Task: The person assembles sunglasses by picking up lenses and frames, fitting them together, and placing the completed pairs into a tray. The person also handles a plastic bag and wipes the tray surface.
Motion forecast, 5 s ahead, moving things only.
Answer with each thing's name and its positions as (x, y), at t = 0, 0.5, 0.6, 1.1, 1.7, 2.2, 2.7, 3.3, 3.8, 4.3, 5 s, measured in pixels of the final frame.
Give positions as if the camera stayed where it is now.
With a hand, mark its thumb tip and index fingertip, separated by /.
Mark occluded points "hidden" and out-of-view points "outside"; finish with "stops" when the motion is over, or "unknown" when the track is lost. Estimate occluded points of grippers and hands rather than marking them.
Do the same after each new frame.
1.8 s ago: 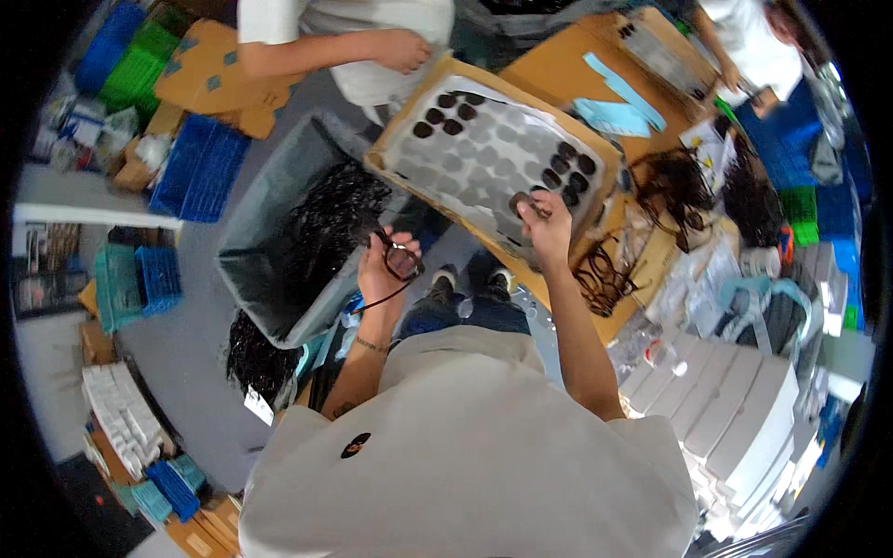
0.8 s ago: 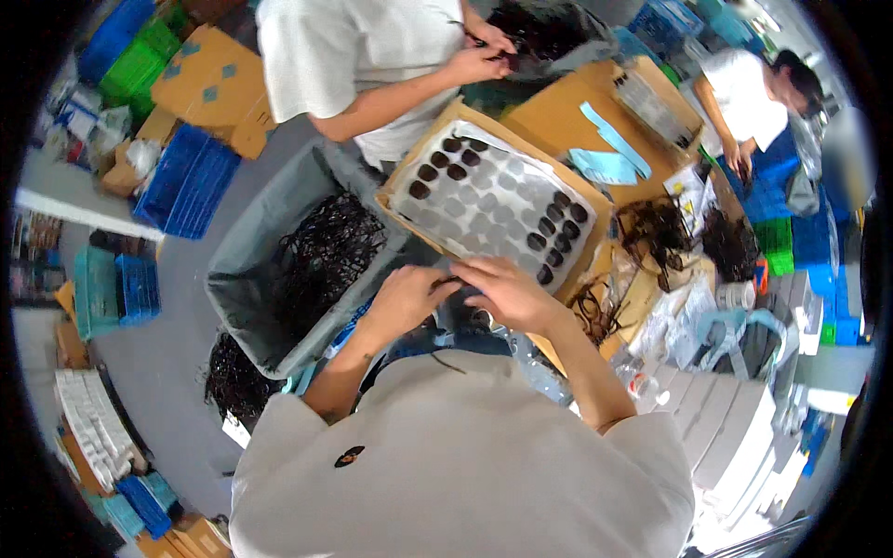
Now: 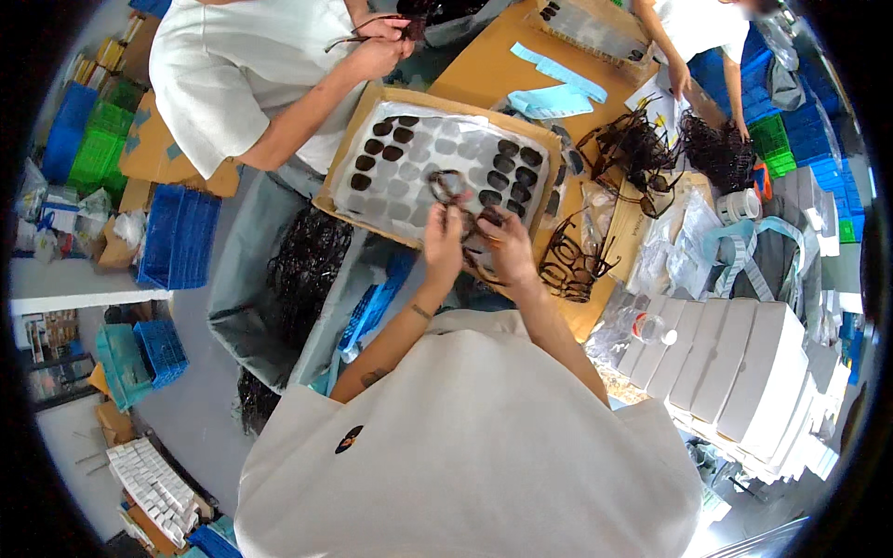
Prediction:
tortoiseshell sunglasses frame: (466, 206) (377, 261) (380, 265) (413, 244) (577, 252) (568, 242) (581, 249) hidden hidden hidden hidden
tortoiseshell sunglasses frame: hidden hidden hidden hidden hidden hidden hidden hidden (614, 146) (584, 229) (462, 245)
dark tinted lens: (491, 219) (489, 195) (488, 196) (486, 219) stops
left hand: (457, 211)/(460, 207) (362, 256)/(386, 262) (363, 260)/(388, 266) (402, 249)/(414, 255) (565, 245)/(579, 222) (580, 201)/(568, 195) (582, 254)/(579, 235) (633, 246)/(639, 236) unknown
right hand: (484, 223)/(488, 211) (485, 221)/(484, 213) (488, 225)/(485, 216) (554, 206)/(560, 201) (588, 279)/(590, 264) (561, 265)/(568, 250) (580, 259)/(575, 249) (593, 160)/(601, 152) (606, 146)/(614, 136) (587, 224)/(584, 214) (513, 267)/(515, 245)

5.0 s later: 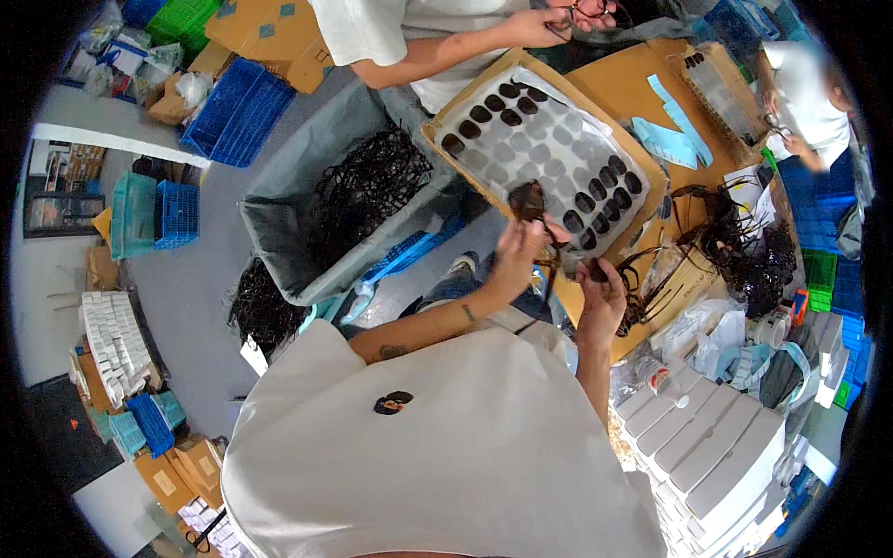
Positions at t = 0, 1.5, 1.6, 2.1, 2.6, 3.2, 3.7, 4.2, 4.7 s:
tortoiseshell sunglasses frame: (554, 234) (565, 272) (552, 278) (518, 227) (442, 201) (450, 210) (472, 217) (601, 204) (622, 289)
dark tinted lens: (592, 269) (499, 131) stops
dark tinted lens: (527, 201) (554, 296) (546, 300) (555, 243) (597, 202) (613, 192) (615, 203) hidden hidden
left hand: (537, 225)/(550, 222) (563, 275)/(577, 269) (558, 279)/(573, 271) (514, 218)/(525, 227) (433, 191)/(449, 199) (441, 198)/(455, 212) (464, 199)/(479, 217) (595, 223)/(588, 226) (624, 298)/(620, 287)
right hand: (587, 276)/(595, 256) (550, 285)/(550, 279) (541, 287)/(543, 283) (543, 234)/(552, 240) (590, 209)/(599, 195) (609, 193)/(610, 188) (616, 205)/(618, 202) (751, 262)/(758, 248) (704, 249)/(707, 244)

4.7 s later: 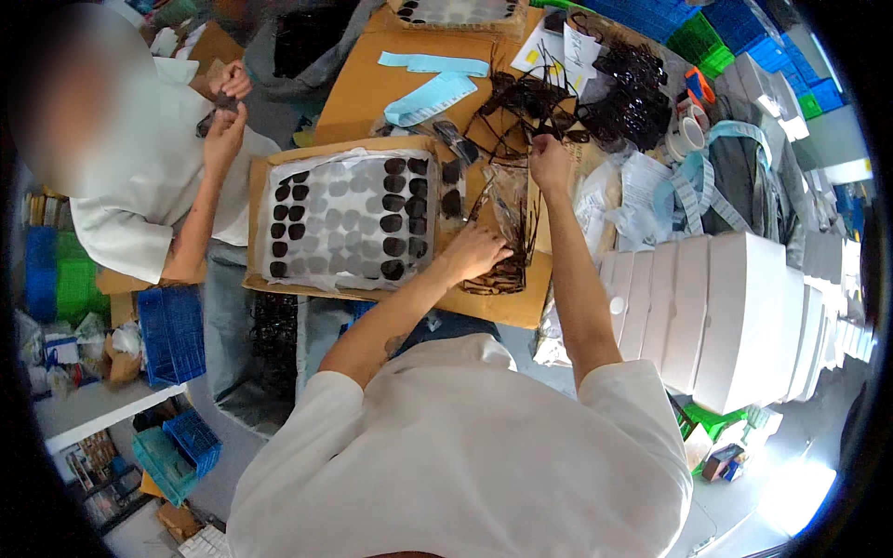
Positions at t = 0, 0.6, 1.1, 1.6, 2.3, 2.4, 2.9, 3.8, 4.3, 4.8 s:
tortoiseshell sunglasses frame: hidden (501, 108) (561, 139) (412, 280) (243, 362) (247, 380) (272, 383) (343, 298) (366, 291) (294, 292)
dark tinted lens: hidden hidden hidden (405, 313) (314, 280) (315, 252) (311, 239) (299, 249) stops
dark tinted lens: hidden hidden hidden (405, 259) (227, 366) (230, 384) (256, 383) (354, 315) (381, 296) (391, 249)
left hand: (502, 256)/(494, 248) (478, 236)/(478, 222) (397, 228)/(401, 210) (399, 291)/(400, 264) (238, 362)/(247, 347) (238, 381)/(246, 365) (267, 382)/(268, 374) (330, 308)/(346, 279) (363, 288)/(364, 278) (288, 298)/(294, 282)
right hand: (537, 146)/(537, 138) (466, 110)/(480, 108) (557, 139)/(556, 128) (405, 299)/(397, 279) (312, 280)/(316, 281) (310, 251)/(321, 257) (308, 241)/(318, 224) (363, 315)/(355, 304) (373, 300)/(367, 292) (390, 250)/(397, 241)

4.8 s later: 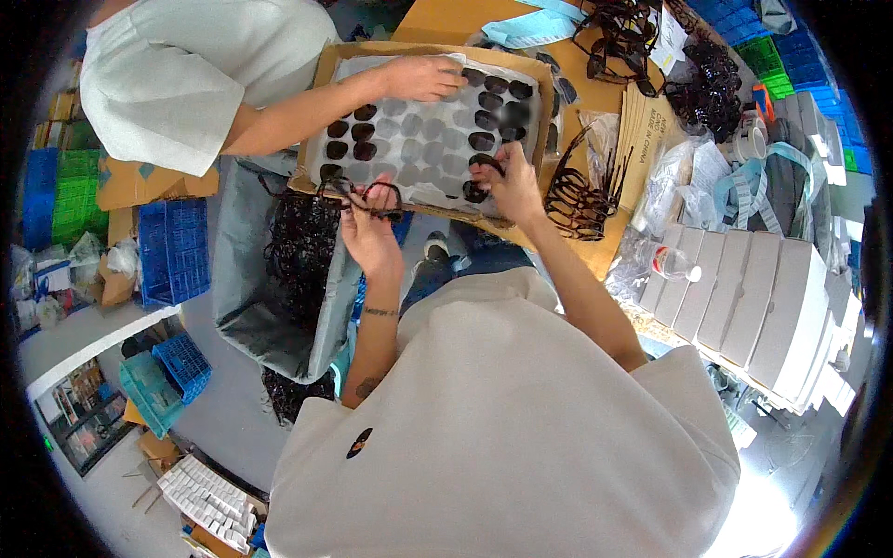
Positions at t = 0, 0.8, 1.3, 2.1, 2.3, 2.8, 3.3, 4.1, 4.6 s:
tortoiseshell sunglasses frame: (360, 198) (354, 235) (580, 178) (599, 176) hidden hidden hidden hidden hidden
tortoiseshell sunglasses frame: hidden hidden hidden hidden (643, 25) (571, 145) (486, 209) (359, 293) (369, 260)
dark tinted lens: (486, 167) (510, 148) hidden hidden hidden hidden hidden hidden hidden
dark tinted lens: hidden hidden hidden hidden hidden hidden (506, 218) (371, 160) (359, 174)
dark tinted lens: hidden hidden hidden hidden hidden (576, 134) (463, 198) (347, 280) (386, 259)
left hand: (352, 204)/(360, 186) (334, 223)/(357, 204) (567, 187)/(569, 183) (609, 191)/(605, 168) (586, 158)/(581, 143) (571, 143)/(574, 125) (481, 203)/(489, 184) (408, 303)/(347, 281) (370, 273)/(360, 262)
right hand: (485, 169)/(493, 161) (523, 160)/(519, 150) (590, 196)/(584, 153) (583, 73)/(587, 65) (631, 47)/(638, 34) (563, 155)/(557, 143) (512, 224)/(507, 201) (375, 154)/(377, 154) (388, 241)/(366, 219)

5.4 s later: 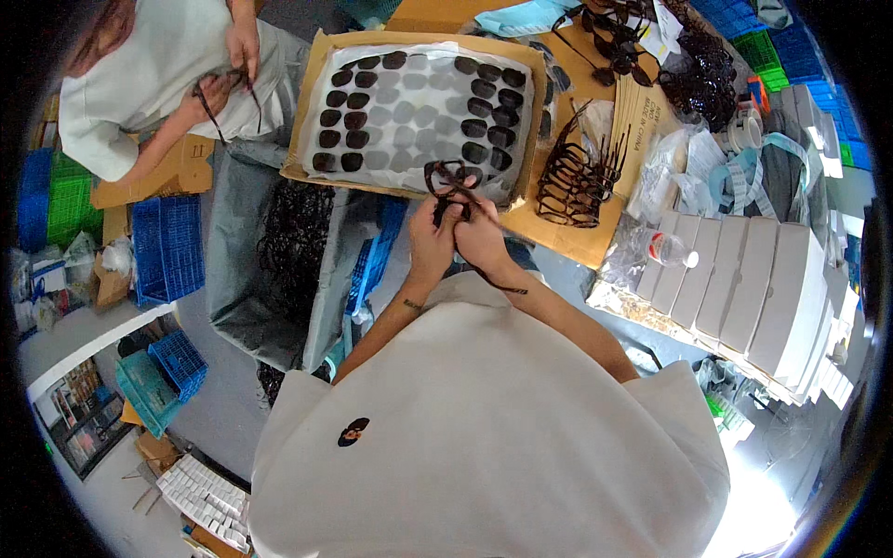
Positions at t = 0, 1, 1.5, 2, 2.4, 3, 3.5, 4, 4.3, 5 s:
tortoiseshell sunglasses frame: (449, 193) (363, 189) (593, 158) (590, 156) hidden hidden hidden hidden hidden hidden
tortoiseshell sunglasses frame: hidden hidden hidden (625, 62) (664, 21) (463, 214) (418, 198) (402, 168) (342, 184) (393, 161)
dark tinted lens: (449, 209) (502, 138) hidden hidden hidden hidden hidden hidden hidden hidden
dark tinted lens: hidden hidden hidden hidden hidden hidden (446, 212) (437, 171) (461, 83) (458, 80)
dark tinted lens: hidden hidden hidden hidden hidden hidden (403, 186) (375, 157) (319, 168) (407, 175)
left hand: (453, 199)/(458, 191) (354, 188)/(383, 192) (599, 153)/(600, 145) (606, 161)/(600, 148) (590, 94)/(568, 53) (483, 207)/(487, 181) (428, 205)/(445, 186) (391, 167)/(411, 162) (336, 183)/(358, 179) (397, 157)/(398, 164)
right hand: (445, 212)/(441, 201) (506, 146)/(518, 136) (674, 66)/(677, 63) (603, 75)/(605, 71) (675, 28)/(678, 19) (475, 234)/(469, 222) (437, 215)/(428, 194) (437, 167)/(429, 147) (452, 89)/(457, 79) (454, 119)/(446, 98)

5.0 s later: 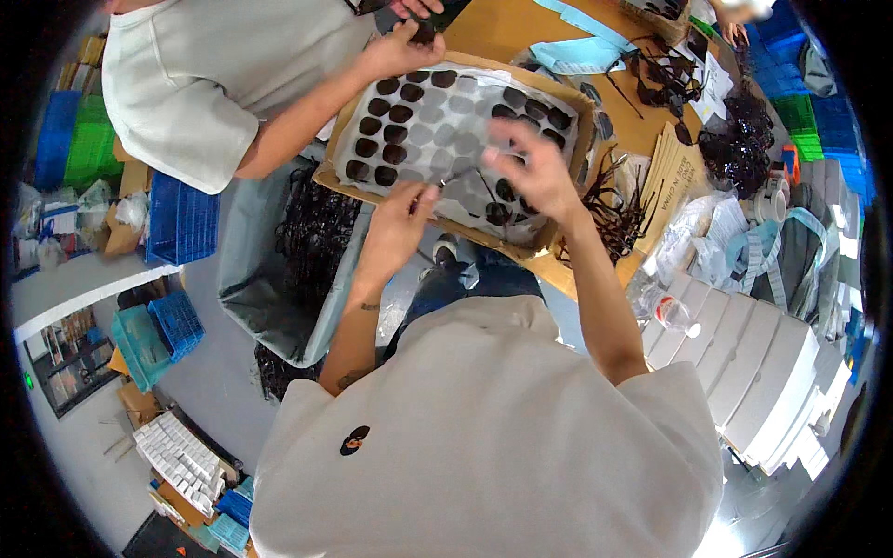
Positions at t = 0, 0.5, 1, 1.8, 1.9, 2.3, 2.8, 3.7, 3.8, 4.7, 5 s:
tortoiseshell sunglasses frame: (430, 193) (508, 207) (453, 199) (373, 268) (372, 260) (586, 194) (625, 202) hidden hidden hidden hidden
tortoiseshell sunglasses frame: hidden hidden hidden hidden hidden hidden hidden (599, 212) (577, 215) (446, 217) (405, 238)
dark tinted lens: (441, 211) (512, 236) (573, 199) (442, 96) (435, 101) stops
dark tinted lens: hidden hidden hidden hidden hidden hidden hidden (616, 243) (601, 242) (481, 241) (492, 155)
left hand: (435, 191)/(433, 195) (517, 224)/(515, 197) (456, 201)/(459, 190) (366, 267)/(385, 258) (358, 258)/(383, 247) (576, 230)/(575, 189) (600, 264)/(601, 249) (589, 203)/(605, 166) (590, 219)/(603, 194) (438, 218)/(457, 221) (400, 235)/(416, 240)
right hand: (496, 161)/(492, 138) (506, 228)/(500, 205) (556, 208)/(559, 183) (448, 96)/(458, 85) (470, 118)/(479, 107) (560, 217)/(589, 180) (635, 128)/(636, 122) (612, 271)/(619, 211) (577, 251)/(573, 206) (484, 226)/(497, 234) (495, 156)/(500, 144)

